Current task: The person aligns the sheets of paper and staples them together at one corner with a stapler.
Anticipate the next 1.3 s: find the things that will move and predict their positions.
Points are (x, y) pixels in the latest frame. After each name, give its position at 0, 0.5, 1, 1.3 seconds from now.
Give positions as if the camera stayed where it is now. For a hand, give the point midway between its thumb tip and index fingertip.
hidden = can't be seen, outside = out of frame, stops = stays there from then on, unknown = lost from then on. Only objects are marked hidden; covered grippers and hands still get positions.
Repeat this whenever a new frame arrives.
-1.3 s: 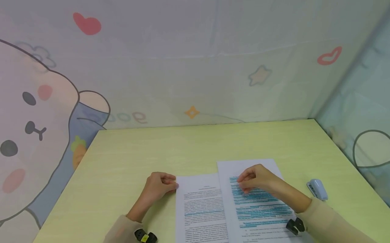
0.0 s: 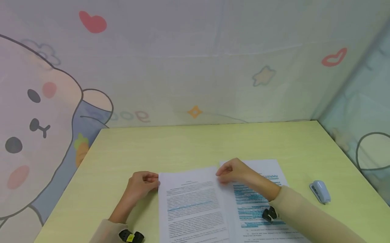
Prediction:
right hand: (215, 173) (211, 166) (211, 159) (210, 160)

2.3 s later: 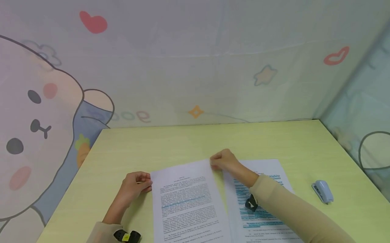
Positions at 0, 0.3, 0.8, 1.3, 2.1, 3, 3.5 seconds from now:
printed sheet with one blue highlighted line: hidden (186, 203) (186, 203) (186, 204) (181, 203) (178, 198) (188, 196)

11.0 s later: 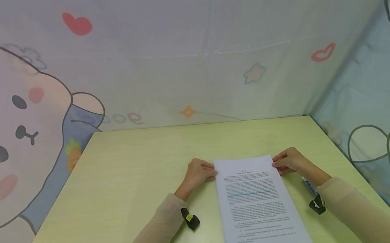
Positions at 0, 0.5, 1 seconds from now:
right hand: (266, 162) (264, 161) (263, 153)

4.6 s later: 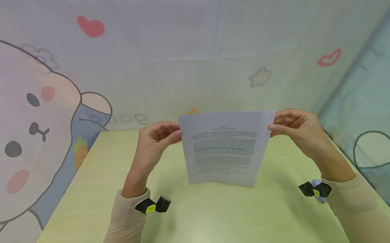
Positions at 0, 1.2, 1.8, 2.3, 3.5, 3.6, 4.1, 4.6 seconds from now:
printed sheet with one blue highlighted line: (224, 151) (224, 151) (224, 151) (224, 151) (223, 153) (222, 153) (225, 167) (225, 179)
left hand: (182, 131) (182, 134) (183, 134) (182, 134) (180, 132) (180, 132) (181, 135) (184, 141)
right hand: (266, 126) (266, 132) (265, 132) (266, 128) (265, 125) (265, 125) (264, 128) (256, 136)

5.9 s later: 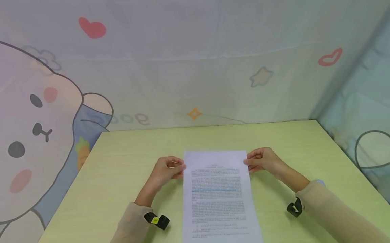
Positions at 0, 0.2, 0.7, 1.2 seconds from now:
left hand: (184, 163) (185, 167) (186, 171) (186, 173)
right hand: (241, 160) (240, 162) (239, 166) (238, 167)

